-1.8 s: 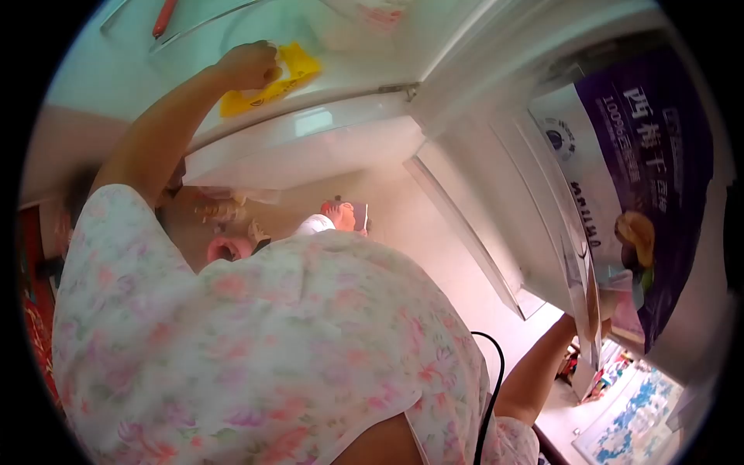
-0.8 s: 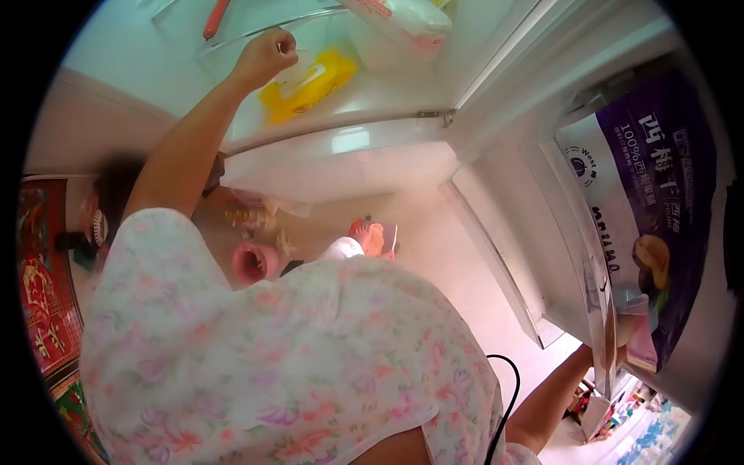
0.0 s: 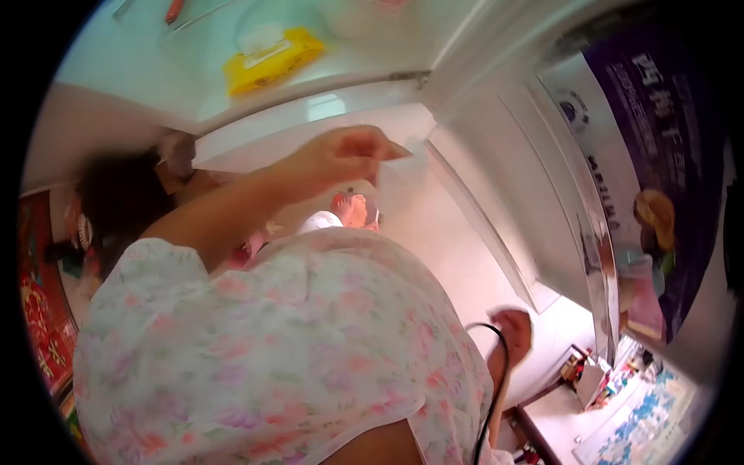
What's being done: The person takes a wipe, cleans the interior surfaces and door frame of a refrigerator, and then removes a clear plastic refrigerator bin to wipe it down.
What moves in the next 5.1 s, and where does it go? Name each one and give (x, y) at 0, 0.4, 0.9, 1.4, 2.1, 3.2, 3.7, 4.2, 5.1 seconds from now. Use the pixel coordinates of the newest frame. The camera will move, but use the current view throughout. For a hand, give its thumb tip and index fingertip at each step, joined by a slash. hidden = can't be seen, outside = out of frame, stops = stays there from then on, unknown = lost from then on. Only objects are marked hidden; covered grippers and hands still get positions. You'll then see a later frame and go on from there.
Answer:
white wet wipe: (403, 170) (517, 209) (501, 160) (494, 143) (527, 118) (578, 229) (540, 203) (538, 202) (458, 136)
left hand: (370, 157)/(371, 151) (469, 210)/(479, 204) (415, 172)/(438, 169) (415, 206)/(442, 203) (412, 192)/(444, 180) (394, 186)/(439, 181) (403, 192)/(444, 187) (404, 187)/(445, 183) (395, 185)/(439, 185)
right hand: (519, 333)/(520, 328) (520, 226)/(531, 207) (495, 199)/(491, 168) (489, 184)/(483, 152) (514, 165)/(512, 134) (564, 226)/(569, 223) (546, 196)/(546, 189) (552, 182)/(548, 169) (469, 128)/(464, 123)

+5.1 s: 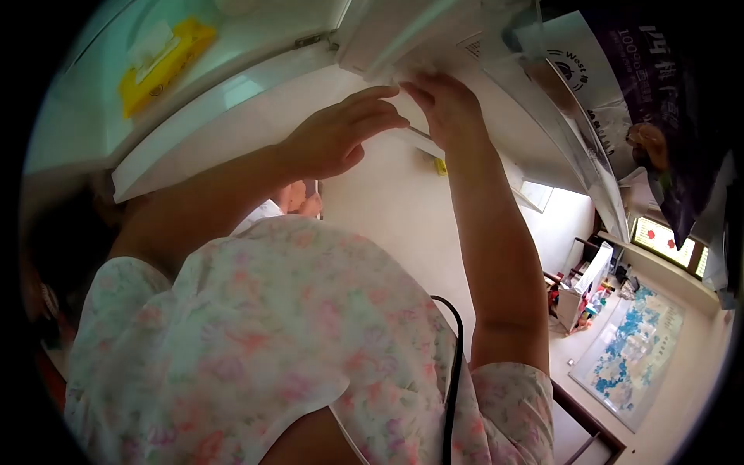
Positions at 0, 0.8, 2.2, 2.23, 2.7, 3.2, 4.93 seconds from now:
white wet wipe: (413, 72) (395, 66) (422, 84) (403, 76) (381, 69) (404, 77) (425, 88)
left hand: (352, 133)/(401, 124) (339, 132)/(390, 123) (334, 128)/(384, 121) (334, 128)/(385, 121) (335, 129)/(386, 123) (338, 130)/(388, 124) (335, 135)/(350, 145)
right hand: (425, 62)/(417, 58) (394, 71)/(393, 74) (428, 95)/(426, 79) (424, 95)/(423, 76) (389, 104)/(382, 80) (417, 77)/(413, 74) (465, 69)/(450, 63)

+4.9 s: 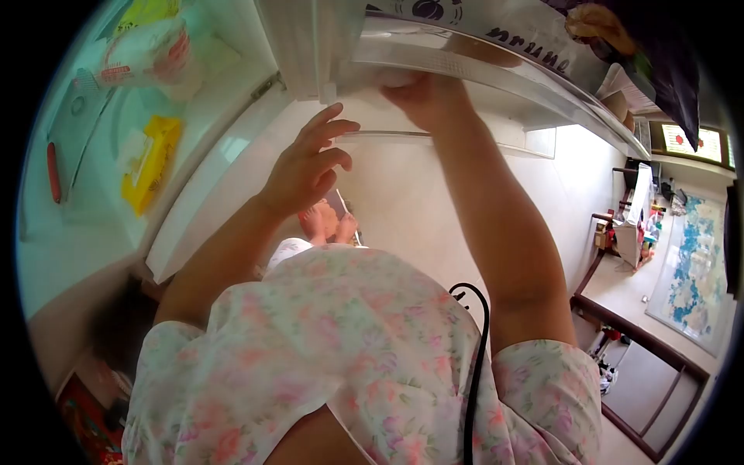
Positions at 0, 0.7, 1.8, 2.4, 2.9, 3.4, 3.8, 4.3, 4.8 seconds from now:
white wet wipe: (392, 80) hidden hidden (478, 88) (476, 90) (473, 91) (471, 93) (492, 94) (510, 95)
left hand: (325, 159)/(341, 163) (308, 151)/(324, 157) (311, 143)/(319, 149) (315, 143)/(322, 149) (313, 147)/(322, 153) (318, 150)/(328, 155) (321, 151)/(331, 155) (318, 147)/(327, 153) (313, 145)/(319, 155)
right hand: (419, 45)/(404, 46) (472, 46)/(476, 43) (480, 37)/(514, 46) (468, 52)/(486, 55) (507, 62)/(504, 58) (481, 52)/(494, 51) (466, 54)/(476, 57) (480, 56)/(488, 57) (502, 58)/(506, 64)

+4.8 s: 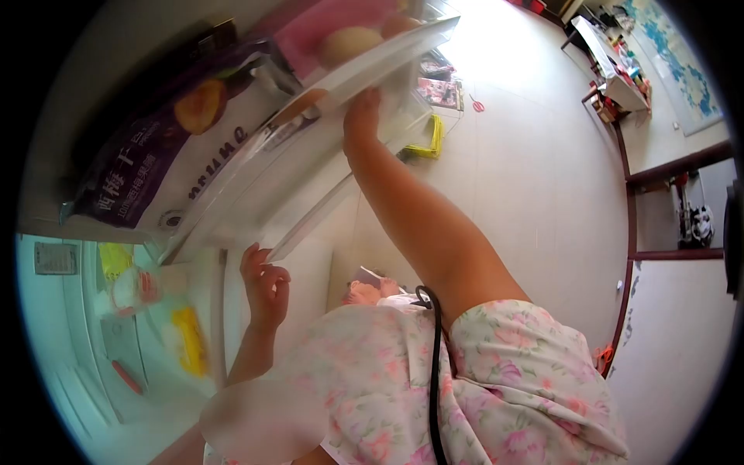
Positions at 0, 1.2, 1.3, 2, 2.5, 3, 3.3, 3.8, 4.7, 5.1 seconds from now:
white wet wipe: (388, 102) (308, 160) (295, 173) (393, 151) (418, 157) (417, 159) (415, 159) (388, 186) (420, 158) (416, 168)
left hand: (278, 274)/(284, 279) (253, 248)/(258, 229) (278, 221)/(281, 184) (376, 169)/(388, 147) (405, 171)/(420, 153) (401, 165)/(418, 156) (402, 164)/(417, 157) (382, 181)/(397, 182) (415, 160)/(411, 164) (404, 181)/(404, 186)
right hand: (350, 86)/(364, 81) (315, 146)/(311, 148) (306, 169)/(303, 166) (446, 71)/(436, 65) (435, 77)/(435, 73) (441, 79)/(431, 80) (434, 82)/(436, 73) (445, 84)/(436, 79) (442, 80)/(441, 77) (447, 84)/(446, 76)

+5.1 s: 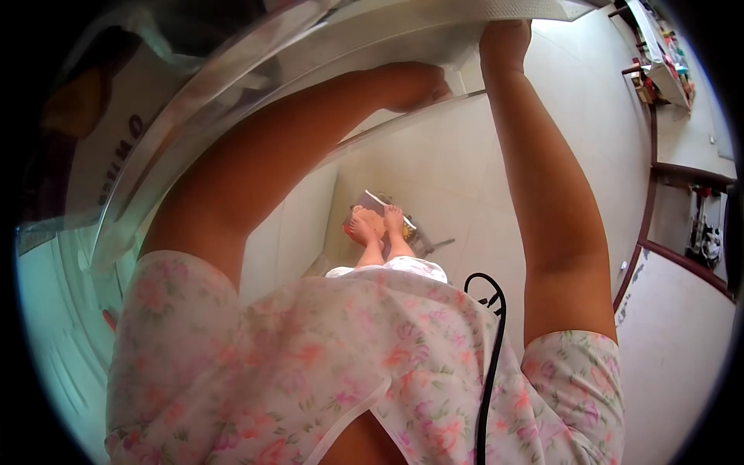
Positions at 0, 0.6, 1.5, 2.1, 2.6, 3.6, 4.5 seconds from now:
white wet wipe: (449, 88) (339, 127) (320, 135) (435, 52) (410, 58) (278, 148) (306, 130)
left hand: (431, 101)/(430, 107) (330, 121)/(337, 118) (308, 131)/(313, 128) (418, 71)/(421, 66) (386, 83)/(392, 78) (270, 149)/(270, 146) (289, 140)/(287, 140)
right hand: (499, 0)/outside outside (510, 1)/outside (490, 2)/outside (481, 4)/outside outside outside

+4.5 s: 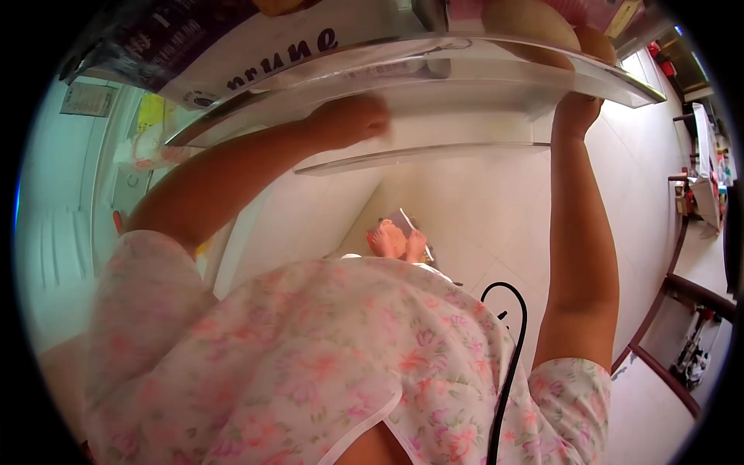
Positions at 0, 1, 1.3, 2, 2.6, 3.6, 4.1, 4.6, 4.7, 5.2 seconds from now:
white wet wipe: (385, 133) (397, 121) (426, 121) (380, 130) (341, 140) hidden hidden (259, 179) (272, 155) (315, 136)
left hand: (367, 136)/(364, 134) (392, 115)/(398, 114) (420, 119)/(418, 117) (315, 150)/(315, 150) (348, 136)/(348, 132) (315, 143)/(308, 146) (310, 146)/(309, 146) (259, 170)/(257, 175) (272, 154)/(270, 158) (315, 122)/(306, 119)
right hand: (591, 69)/(585, 63) (603, 68)/(596, 56) (600, 70)/(584, 58) (598, 76)/(588, 63) (607, 76)/(596, 64) (612, 78)/(600, 68) (611, 82)/(600, 70) (611, 77)/(598, 65) (611, 75)/(599, 64) (614, 73)/(605, 61)

